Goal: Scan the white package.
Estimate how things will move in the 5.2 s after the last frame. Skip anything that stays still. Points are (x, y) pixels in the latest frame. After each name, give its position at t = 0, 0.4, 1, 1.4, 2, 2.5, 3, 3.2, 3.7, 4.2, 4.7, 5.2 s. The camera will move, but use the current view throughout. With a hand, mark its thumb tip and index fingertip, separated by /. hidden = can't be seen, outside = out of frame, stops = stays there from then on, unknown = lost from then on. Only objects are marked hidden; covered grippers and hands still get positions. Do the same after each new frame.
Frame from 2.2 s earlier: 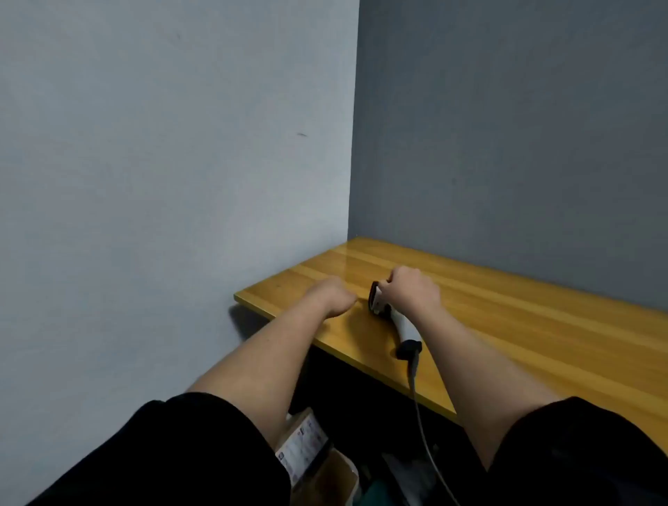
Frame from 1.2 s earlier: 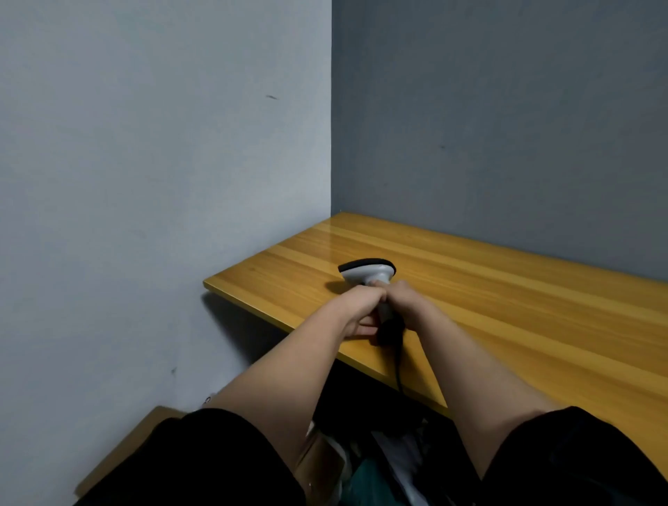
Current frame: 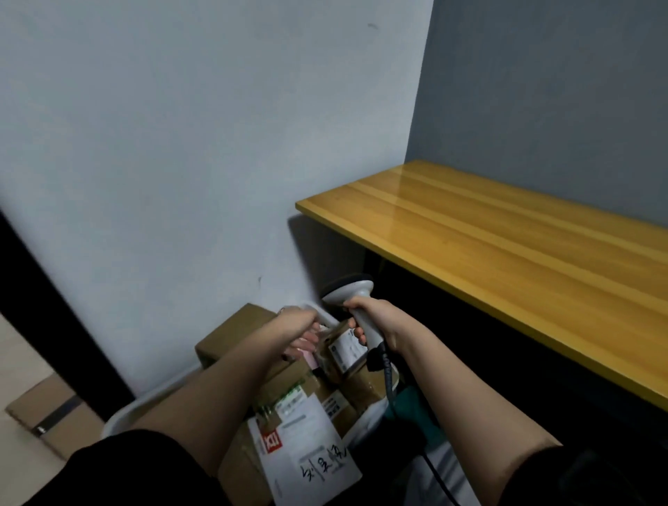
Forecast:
black and grey barcode scanner: (357, 305) (345, 360) (337, 404) (344, 397) (343, 360) (360, 321) (392, 250) (398, 228) (381, 221) stops
flat white package with red label: (305, 454) (305, 454) (302, 458) (305, 451) (323, 440) (321, 384) (316, 268) (314, 238) (310, 211) (306, 210) (301, 205) (301, 204)
left hand: (315, 319)/(319, 327) (289, 407)/(291, 422) (278, 460)/(284, 462) (281, 462)/(279, 467) (282, 448)/(287, 449) (288, 389)/(291, 381) (287, 283)/(290, 271) (285, 255)/(289, 241) (282, 227)/(282, 218) (278, 225)/(278, 216) (273, 222)/(275, 214) (274, 221)/(276, 211)
right hand: (346, 305)/(347, 317) (336, 366)/(342, 377) (329, 409)/(330, 420) (335, 403)/(337, 414) (336, 366)/(341, 380) (349, 331)/(352, 340) (373, 265)/(379, 261) (378, 243)/(382, 236) (357, 237)/(367, 235) (359, 234)/(366, 232) (361, 234)/(368, 236) (359, 237)/(368, 238)

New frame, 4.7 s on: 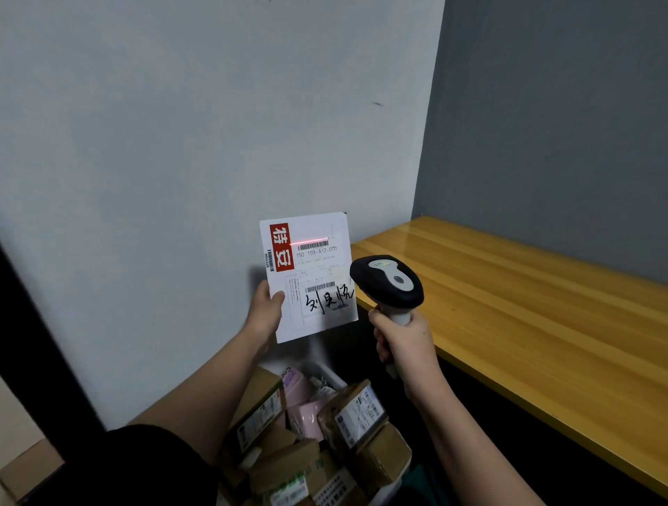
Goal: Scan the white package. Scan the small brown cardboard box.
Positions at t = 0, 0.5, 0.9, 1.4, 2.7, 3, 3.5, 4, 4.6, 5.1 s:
black and grey barcode scanner: (390, 298) (389, 299) (386, 313) (378, 367) (326, 417) (324, 422) (329, 421) (334, 417) (343, 424) (349, 402)
flat white package with red label: (309, 275) (309, 275) (309, 329) (296, 444) outside outside outside outside stops
small brown cardboard box with green-printed tape: (286, 475) (286, 475) (286, 475) (286, 475) (286, 475) (286, 475) (286, 475) (286, 475) (291, 476) (290, 430)
left hand: (282, 291)/(284, 281) (282, 290)/(285, 278) (277, 329)/(289, 317) (266, 424)/(275, 412) outside outside outside (260, 484)/(240, 487) (270, 474)/(256, 466) (264, 414)/(257, 416)
right hand: (368, 313)/(375, 315) (366, 315)/(375, 317) (366, 325)/(374, 324) (362, 382)/(368, 381) (311, 433)/(319, 434) (308, 437)/(318, 439) (313, 436)/(320, 438) (320, 430)/(331, 437) (332, 437)/(341, 442) (336, 414)/(344, 416)

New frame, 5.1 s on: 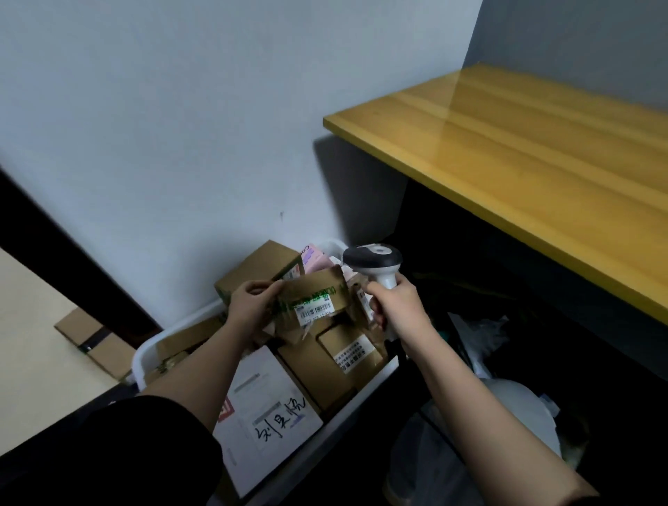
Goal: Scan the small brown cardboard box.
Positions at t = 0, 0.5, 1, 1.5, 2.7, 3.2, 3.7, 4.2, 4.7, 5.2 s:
black and grey barcode scanner: (379, 272) (427, 197) (509, 125) (495, 108) (482, 126) (502, 117) (510, 117) (517, 112) (525, 112) (499, 124)
small brown cardboard box with green-printed tape: (312, 297) (334, 173) (393, 22) (391, 19) (388, 22) (386, 24) (384, 21) (383, 16) (379, 13) (379, 51)
left hand: (283, 281)/(276, 283) (289, 151)/(283, 155) outside outside outside outside outside outside outside (317, 20)/(309, 31)
right hand: (364, 284)/(373, 285) (403, 213)/(411, 209) (471, 149)/(479, 144) (456, 134)/(466, 134) (448, 148)/(459, 148) (465, 139)/(476, 141) (473, 141)/(478, 140) (476, 137)/(482, 139) (482, 141)/(493, 141) (461, 144)/(470, 141)

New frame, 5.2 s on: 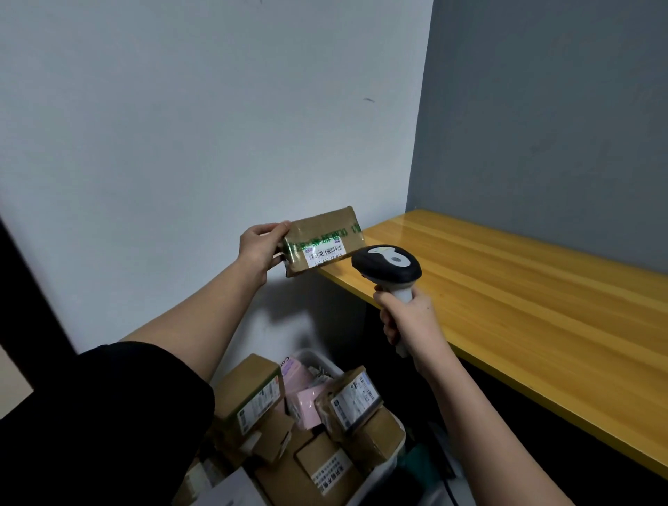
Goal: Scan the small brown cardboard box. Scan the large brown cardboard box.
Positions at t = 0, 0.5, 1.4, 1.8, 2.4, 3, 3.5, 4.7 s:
black and grey barcode scanner: (392, 282) (357, 333) (339, 386) (341, 390) (330, 383) (331, 390) (330, 383) (384, 263)
small brown cardboard box with green-printed tape: (324, 241) (288, 345) (299, 464) (302, 471) stops
large brown cardboard box with shipping label: (248, 394) (248, 394) (248, 394) (248, 394) (248, 394) (252, 379) (253, 365) (314, 242)
left hand: (289, 222)/(285, 225) (255, 333)/(251, 346) (275, 443)/(264, 458) (273, 453)/(269, 462) (258, 397)/(246, 392) (247, 406)/(217, 385) (254, 390)/(224, 384) (309, 266)/(284, 259)
right hand: (374, 293)/(379, 291) (344, 344)/(348, 341) (328, 396)/(333, 394) (331, 403)/(337, 402) (319, 395)/(324, 393) (321, 404)/(327, 403) (320, 396)/(323, 393) (364, 274)/(369, 268)

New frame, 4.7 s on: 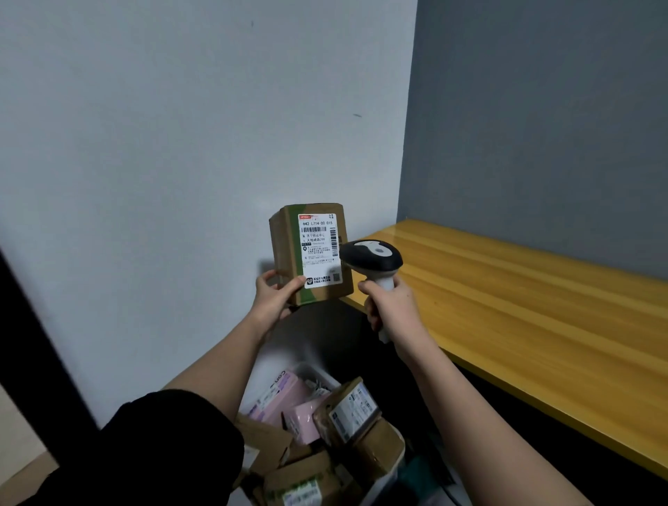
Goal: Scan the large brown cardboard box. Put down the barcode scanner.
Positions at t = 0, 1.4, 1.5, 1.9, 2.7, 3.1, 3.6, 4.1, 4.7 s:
black and grey barcode scanner: (378, 271) (387, 263) (386, 263) (389, 268) (381, 273) (356, 298) (332, 334) (322, 370) (320, 372)
large brown cardboard box with shipping label: (311, 254) (305, 255) (305, 255) (303, 255) (295, 260) (268, 293) (256, 359) (246, 400) (247, 407)
left hand: (304, 277)/(279, 270) (300, 278)/(274, 273) (300, 278)/(274, 273) (298, 278)/(271, 272) (291, 282)/(264, 280) (271, 308)/(231, 300) (256, 376)/(219, 360) (247, 418)/(209, 398) (247, 410)/(210, 402)
right hand: (360, 283)/(363, 277) (364, 274)/(371, 276) (364, 275)/(370, 277) (367, 279)/(372, 282) (361, 286)/(366, 284) (340, 310)/(345, 306) (321, 347)/(328, 345) (312, 380)/(325, 376) (312, 383)/(326, 376)

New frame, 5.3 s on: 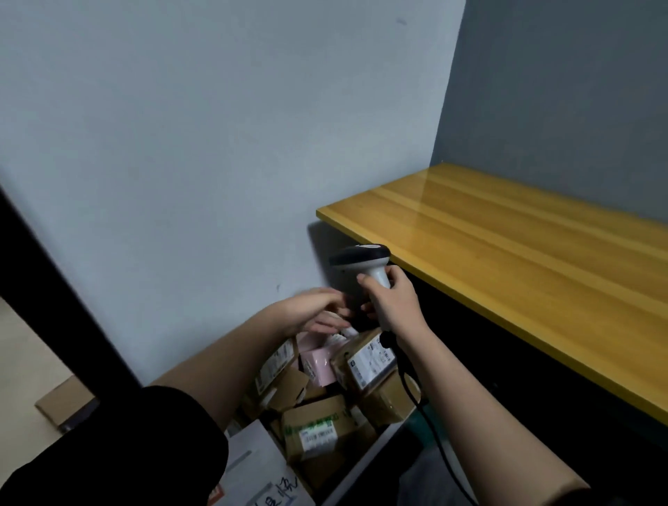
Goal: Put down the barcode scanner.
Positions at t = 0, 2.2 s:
black and grey barcode scanner: (371, 270) (565, 251)
left hand: (342, 301)/(353, 302) (558, 275)/(556, 280)
right hand: (356, 273)/(366, 276) (567, 264)/(559, 272)

